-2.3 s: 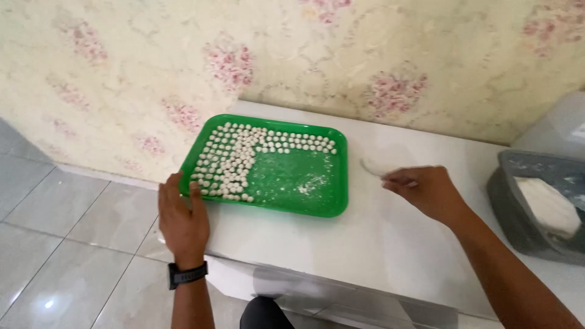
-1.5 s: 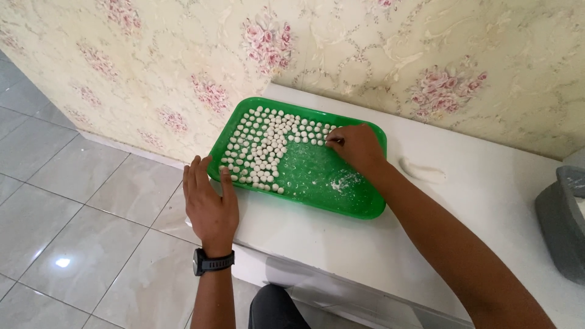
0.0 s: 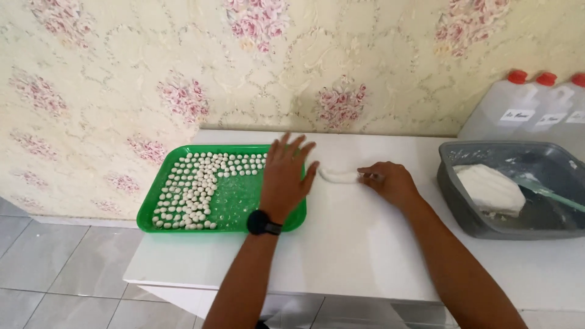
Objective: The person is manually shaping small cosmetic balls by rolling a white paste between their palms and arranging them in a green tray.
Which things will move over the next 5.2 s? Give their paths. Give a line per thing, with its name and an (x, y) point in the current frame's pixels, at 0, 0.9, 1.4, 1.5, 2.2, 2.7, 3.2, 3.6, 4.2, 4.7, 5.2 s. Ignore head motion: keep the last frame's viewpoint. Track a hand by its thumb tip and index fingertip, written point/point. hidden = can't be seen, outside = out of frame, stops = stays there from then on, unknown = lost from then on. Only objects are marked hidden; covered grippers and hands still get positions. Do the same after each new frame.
small white paste ball: hidden (372, 163) (329, 171) (327, 171) hidden hidden hidden hidden (349, 184) (382, 216) hidden
left hand: (317, 163)/(314, 144) (338, 146)/(341, 131) (302, 146)/(333, 135) (302, 145)/(333, 134) (322, 146)/(361, 139) (325, 154)/(379, 145) (303, 148)/(352, 132) (323, 155)/(369, 145) (306, 155)/(349, 143) (337, 156)/(329, 129) (339, 158)/(339, 134)
right hand: (365, 178)/(359, 171) (381, 162)/(373, 157) (343, 190)/(337, 189) (361, 175)/(354, 173) (335, 185)/(337, 146) (337, 199)/(334, 153) (327, 216)/(318, 185) (348, 197)/(335, 175) (354, 192)/(348, 183) (394, 223)/(383, 216) (367, 227)/(372, 198)

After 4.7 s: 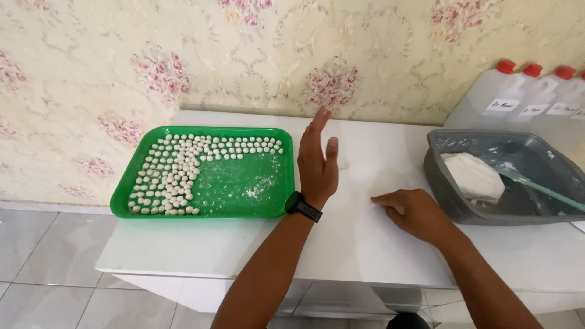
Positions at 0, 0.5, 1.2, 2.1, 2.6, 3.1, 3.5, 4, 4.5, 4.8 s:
small white paste ball: (373, 201) hidden hidden (382, 197) (270, 155) (248, 155) stops
left hand: (332, 137)/(325, 108) (334, 140)/(335, 114) (349, 145)/(347, 119) (113, 202)/(100, 193) (110, 199)/(107, 196) (113, 198)/(108, 197) (111, 199)/(103, 196) (111, 200)/(102, 197) (114, 201)/(104, 195) (117, 201)/(104, 190)
right hand: (383, 208)/(373, 201) (357, 211)/(361, 183) (360, 177)/(370, 156) (384, 197)/(384, 192) (273, 157)/(271, 150) (250, 155)/(249, 151) (249, 155)/(249, 153) (282, 128)/(275, 123) (357, 167)/(356, 157) (352, 164)/(353, 163)

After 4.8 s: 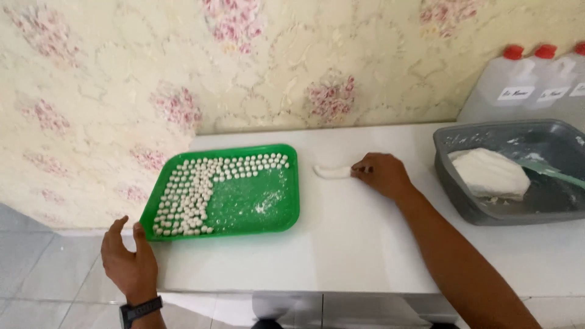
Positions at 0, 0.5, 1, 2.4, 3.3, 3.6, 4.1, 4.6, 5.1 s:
small white paste ball: hidden (383, 158) (363, 172) (308, 174) hidden hidden (313, 172) (334, 170) (363, 221)
left hand: (135, 226)/(125, 218) (296, 147)/(294, 132) (324, 162)/(324, 145) (280, 148)/(315, 134) (283, 150)/(322, 133) (277, 149)/(313, 128) (276, 145)/(316, 126) (284, 144)/(325, 130) (316, 155)/(318, 133)
right hand: (353, 172)/(354, 171) (386, 154)/(385, 152) (369, 170)/(367, 167) (357, 157)/(357, 156) (317, 186)/(310, 165) (317, 192)/(310, 167) (329, 194)/(314, 181) (347, 172)/(340, 164) (389, 204)/(374, 196)

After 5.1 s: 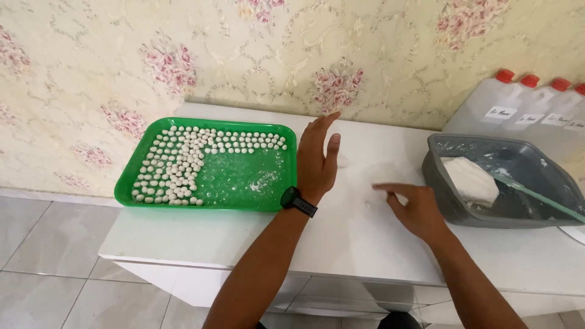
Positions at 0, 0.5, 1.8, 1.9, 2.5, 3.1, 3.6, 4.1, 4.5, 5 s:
small white paste ball: (368, 203) (368, 203) (368, 203) (368, 203) (368, 203) (368, 203) (370, 208) (264, 150) (258, 148) (258, 150)
left hand: (335, 136)/(339, 115) (337, 137)/(339, 117) (299, 152)/(314, 127) (284, 164)/(293, 140) (128, 187)/(115, 175) (128, 190)/(122, 179) (126, 191)/(114, 178) (127, 188)/(124, 181) stops
right hand: (388, 194)/(375, 185) (361, 209)/(366, 181) (389, 212)/(369, 192) (388, 214)/(370, 197) (387, 217)/(368, 201) (396, 222)/(384, 196) (375, 211)/(372, 211) (270, 153)/(266, 145) (261, 149)/(261, 146) (262, 149)/(261, 147)

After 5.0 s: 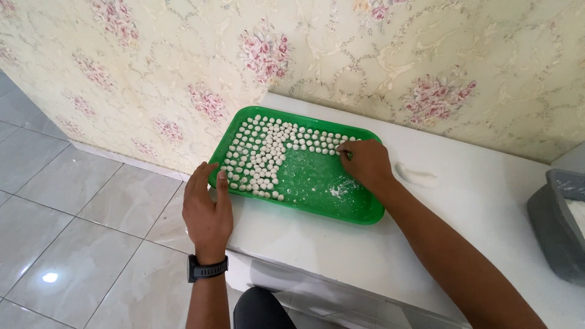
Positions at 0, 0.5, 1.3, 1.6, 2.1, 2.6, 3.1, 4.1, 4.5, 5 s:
small white paste ball: hidden hidden hidden hidden hidden hidden (461, 182) (454, 274) outside hidden
left hand: (220, 172)/(217, 165) (220, 173)/(218, 165) (220, 174)/(214, 167) (223, 175)/(217, 169) (222, 174)/(215, 167) (357, 228)/(358, 204) (360, 228)/(356, 210) (428, 257)/(466, 250) (429, 261)/(472, 249) (437, 269)/(481, 259)
right hand: (342, 152)/(341, 150) (377, 133)/(374, 126) (442, 187)/(440, 183) (443, 185)/(438, 182) (453, 178)/(448, 177) (445, 185)/(441, 183) (462, 183)/(463, 181) outside/(445, 293) outside/(453, 314) outside/(456, 301)

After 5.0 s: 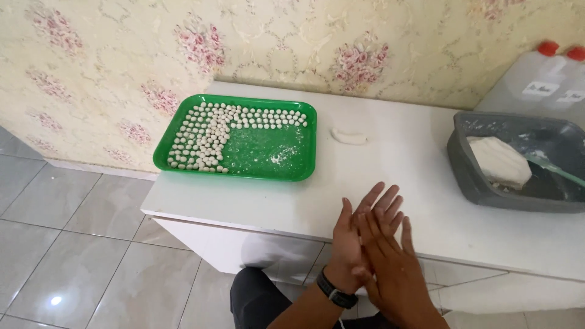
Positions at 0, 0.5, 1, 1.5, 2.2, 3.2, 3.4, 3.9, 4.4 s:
small white paste ball: hidden hidden hidden (378, 192) hidden hidden (388, 177) (384, 177) (299, 119)
left hand: (347, 197)/(383, 185) (324, 187)/(362, 170) (331, 192)/(376, 176) (300, 182)/(320, 162) (269, 183)/(280, 180) (270, 185)/(280, 187) (272, 185)/(281, 186) (271, 183)/(280, 186) (274, 181)/(276, 190)
right hand: (350, 266)/(358, 217) (353, 295)/(350, 240) (357, 257)/(349, 221) (384, 193)/(379, 189) (360, 190)/(359, 158) (361, 169)/(369, 141) (405, 174)/(403, 152) (384, 180)/(384, 177) (301, 124)/(299, 114)

